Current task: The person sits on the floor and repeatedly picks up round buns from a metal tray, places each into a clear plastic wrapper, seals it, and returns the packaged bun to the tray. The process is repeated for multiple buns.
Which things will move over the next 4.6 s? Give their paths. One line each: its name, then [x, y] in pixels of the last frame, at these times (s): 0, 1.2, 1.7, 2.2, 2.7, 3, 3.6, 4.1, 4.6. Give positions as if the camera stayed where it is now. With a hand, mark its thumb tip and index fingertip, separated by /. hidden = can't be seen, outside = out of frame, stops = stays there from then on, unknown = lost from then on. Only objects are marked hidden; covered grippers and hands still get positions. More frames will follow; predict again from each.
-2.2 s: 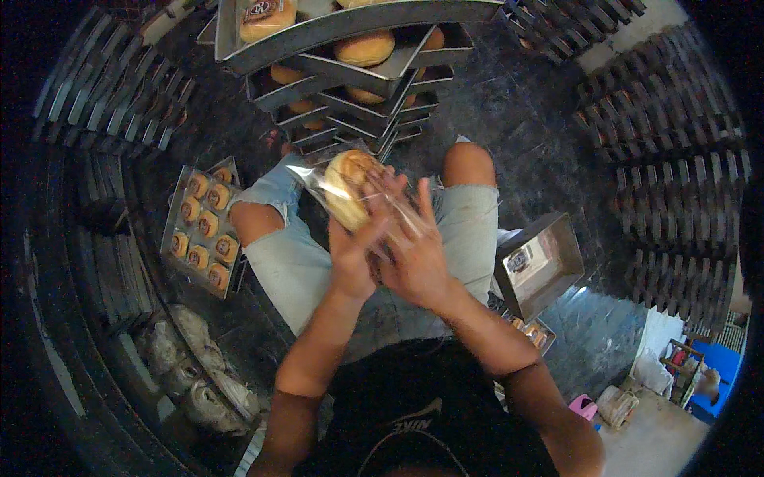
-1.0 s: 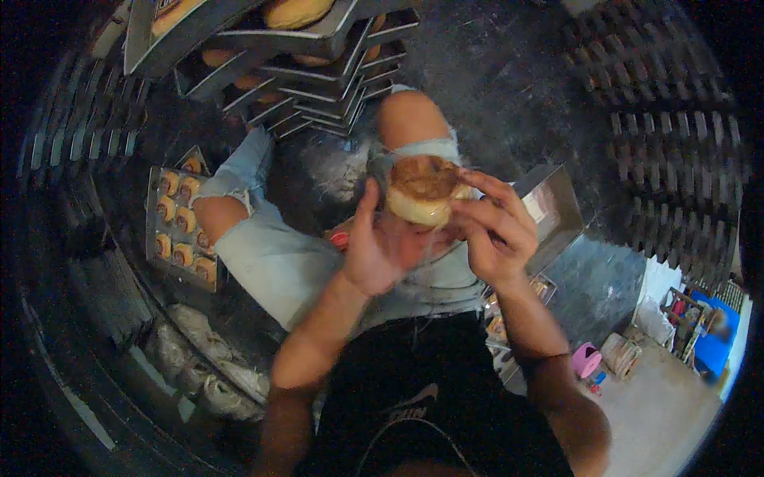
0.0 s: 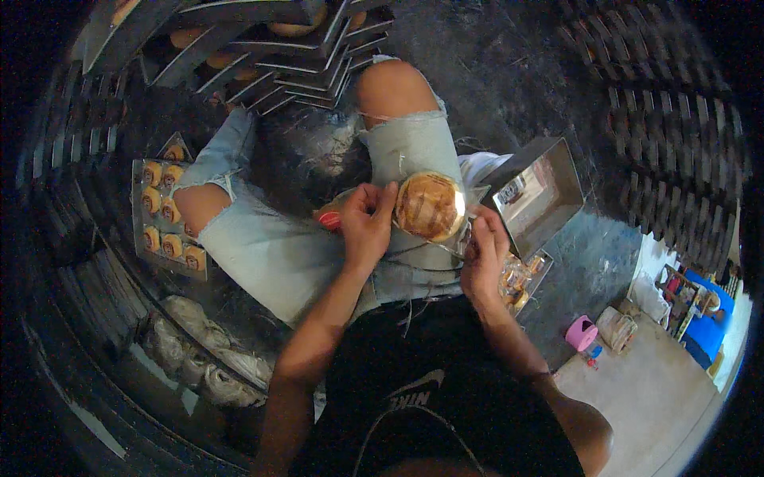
round bun: hidden hidden hidden hidden hidden hidden outside [288, 128] [298, 192]
clear printed plastic wrapper: hidden [514, 184] [501, 151] [307, 132] [284, 151] [270, 159] [258, 178] [252, 182] [295, 174]
left hand: [393, 189]/[391, 195] [337, 184]/[339, 168] [480, 168]/[472, 142] [233, 164]/[243, 160] [244, 171]/[256, 164] [230, 184]/[242, 178] [209, 215]/[222, 211] [190, 204]/[210, 201] [242, 205]/[253, 147]
right hand: [465, 224]/[471, 214] [530, 183]/[537, 176] [548, 179]/[554, 178] outside unknown

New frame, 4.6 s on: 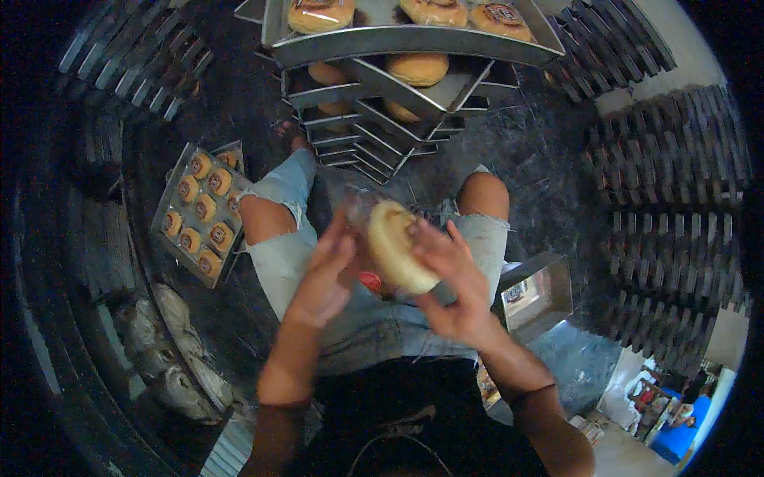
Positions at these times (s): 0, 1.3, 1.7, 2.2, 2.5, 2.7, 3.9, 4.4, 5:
round bun: [400, 247] [407, 237] [479, 242] [477, 269] [447, 285] [437, 117] outside stops
clear printed plastic wrapper: [376, 233] [410, 253] [472, 245] [471, 274] [447, 287] [432, 120] outside stops
clear printed plastic wrapper: hidden hidden hidden hidden hidden hidden [525, 293] [478, 250] [344, 193]
left hand: [349, 241]/[354, 199] [375, 220]/[419, 220] [460, 246]/[460, 220] [444, 257]/[439, 259] [427, 254]/[423, 249] [342, 216]/[352, 201] [434, 276]/[433, 258] [438, 229]/[439, 229] [290, 193]/[301, 197]
right hand: [417, 284]/[413, 245] [439, 312]/[438, 301] [516, 254]/[514, 246] [506, 301]/[506, 306] [453, 300]/[469, 274] [476, 159]/[491, 112] [541, 292]/[548, 294] [491, 259]/[504, 246] [322, 62]/[328, 42]

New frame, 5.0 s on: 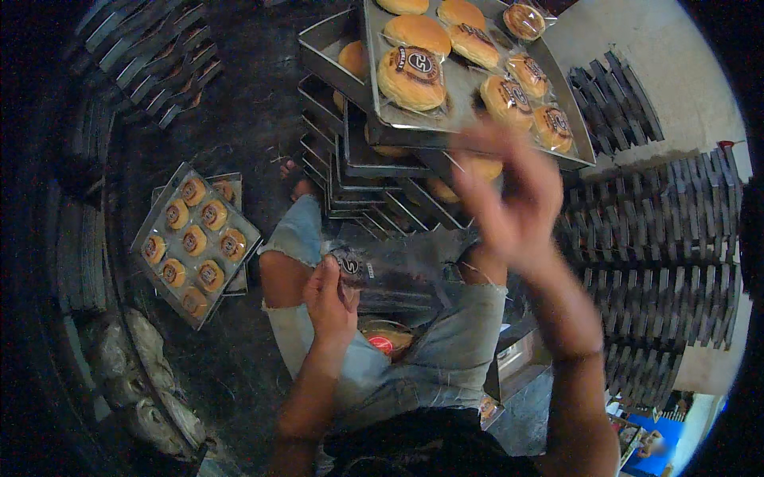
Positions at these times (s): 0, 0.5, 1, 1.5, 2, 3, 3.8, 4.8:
round bun: [417, 35] [417, 24] [453, 291] [486, 327] [492, 333] [461, 353] [430, 299] [496, 323]
clear printed plastic wrapper: [388, 272] [365, 278] [360, 286] [437, 312] [446, 317] [403, 273] [406, 291] [490, 321]
left hand: [330, 263]/[341, 269] [312, 280]/[322, 278] [313, 285]/[319, 284] [401, 309]/[404, 315] [422, 321]/[417, 321] [503, 410]/[459, 276] [455, 345]/[445, 267] [481, 324]/[483, 309]
right hand: [451, 170]/[460, 148] [401, 22]/[411, 13] [472, 301]/[463, 263] [508, 352]/[502, 312] [527, 338]/[501, 316] [456, 369]/[464, 356] [424, 344]/[430, 313] [524, 328]/[522, 324]

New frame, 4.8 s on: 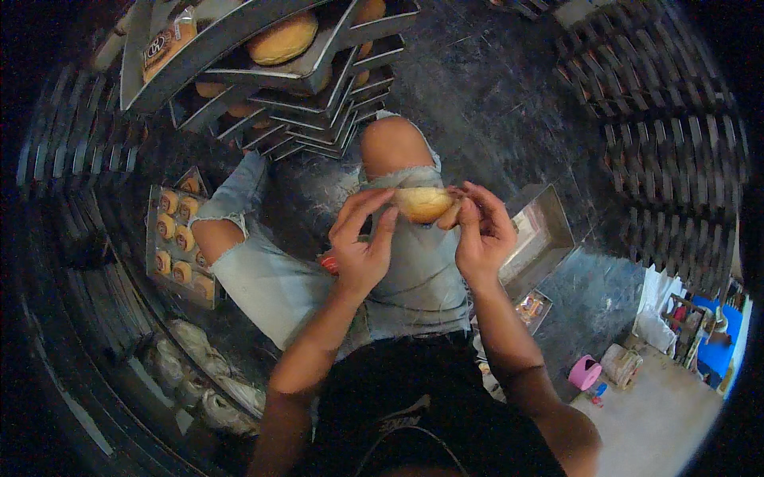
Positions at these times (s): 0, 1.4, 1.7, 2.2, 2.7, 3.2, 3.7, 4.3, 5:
round bun: [424, 204] [177, 6] stops
clear printed plastic wrapper: [424, 204] [176, 4] stops
round bun: hidden outside outside outside outside outside outside [386, 239] [285, 202]
clear printed plastic wrapper: hidden hidden [511, 233] [511, 219] [354, 194] [330, 189] [282, 215] [359, 228] [298, 202]
left hand: [395, 212]/[387, 192] [274, 264]/[276, 253] [313, 234]/[312, 220] [487, 256]/[471, 211] [283, 187]/[299, 194] [269, 195]/[285, 197] [209, 237]/[223, 229] [297, 237]/[302, 226] [276, 253]/[276, 186]
right hand: [465, 201]/[462, 196] [432, 184]/[437, 178] [523, 234]/[529, 226] [545, 233]/[550, 239] [384, 176]/[388, 164] outside [124, 46]/outside [404, 260]/[393, 227] [304, 276]/[275, 250]

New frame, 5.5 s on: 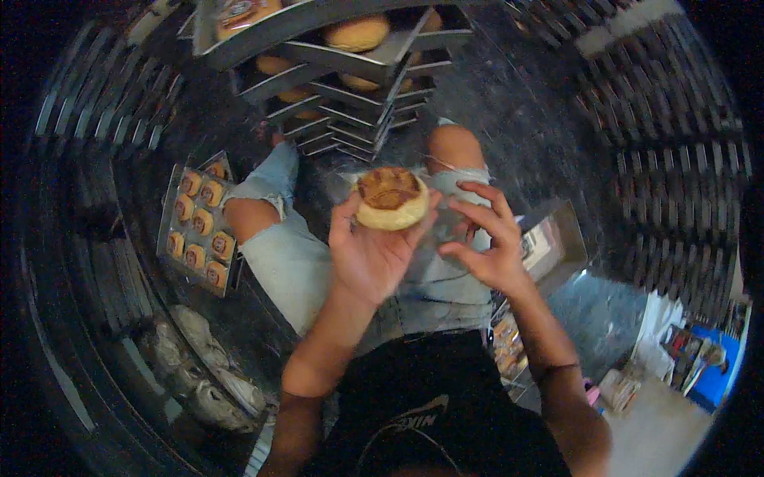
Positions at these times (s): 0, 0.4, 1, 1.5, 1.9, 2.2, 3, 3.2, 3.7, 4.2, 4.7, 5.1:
round bun: [390, 198] [464, 211] [457, 254] [393, 261] outside outside stops
clear printed plastic wrapper: [400, 215] [461, 213] [456, 258] [394, 257] outside outside stops
round bun: outside outside outside outside outside outside outside outside outside outside [448, 179] [452, 219]
clear printed plastic wrapper: hidden hidden hidden hidden hidden hidden [552, 213] [496, 195] [325, 176] [345, 172] [353, 193] [402, 206]
left hand: [351, 192]/[401, 176] [446, 208]/[443, 189] [427, 238]/[423, 244] [338, 240]/[368, 220] [285, 242]/[304, 222] [305, 252]/[310, 239] [506, 233]/[497, 199] [467, 191]/[468, 187] [278, 178]/[290, 182] [307, 177]/[318, 184] [300, 196]/[317, 210] [370, 210]/[364, 190]
right hand: [442, 257]/[445, 246] [503, 214]/[500, 207] [484, 270]/[488, 267] [391, 272]/[383, 231] outside [444, 191]/[446, 176] [564, 236]/[567, 238] [535, 221]/[539, 219] outside outside [455, 185]/[446, 167] [455, 250]/[456, 212]

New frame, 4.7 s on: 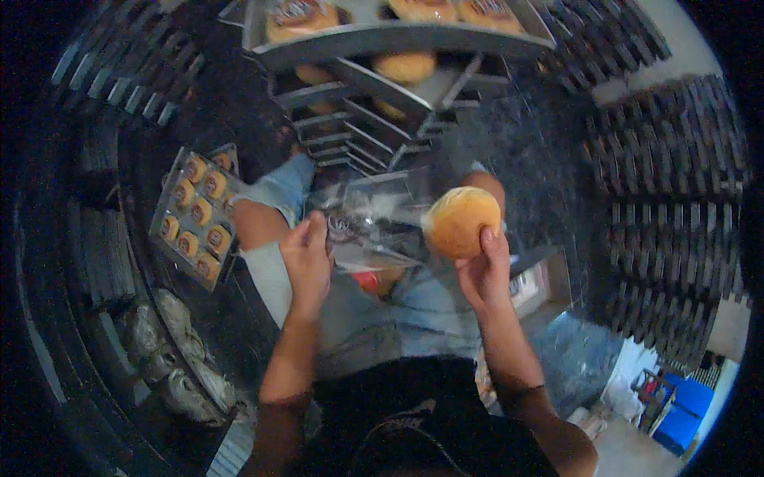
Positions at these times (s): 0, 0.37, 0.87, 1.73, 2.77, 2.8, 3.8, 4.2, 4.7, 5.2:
round bun: [463, 222] [460, 258] [407, 244] [412, 217] [457, 256] [461, 256] [459, 280] [472, 158] outside outside
clear printed plastic wrapper: [372, 221] [408, 233] [374, 206] [397, 224] [452, 254] [456, 254] [458, 283] [470, 155] outside outside
left hand: [321, 216]/[334, 231] [390, 242]/[384, 220] [435, 300]/[407, 193] [398, 220]/[432, 198] [432, 254]/[435, 238] [437, 257]/[436, 236] [434, 267]/[424, 268] [360, 198]/[362, 187] [372, 181]/[370, 179] [376, 181]/[382, 178]
right hand: [472, 231]/[463, 210] [463, 289]/[468, 255] [408, 291]/[425, 255] [420, 299]/[431, 276] [497, 271]/[500, 258] [500, 269]/[502, 256] [487, 301]/[489, 300] [479, 163]/[518, 117] outside outside

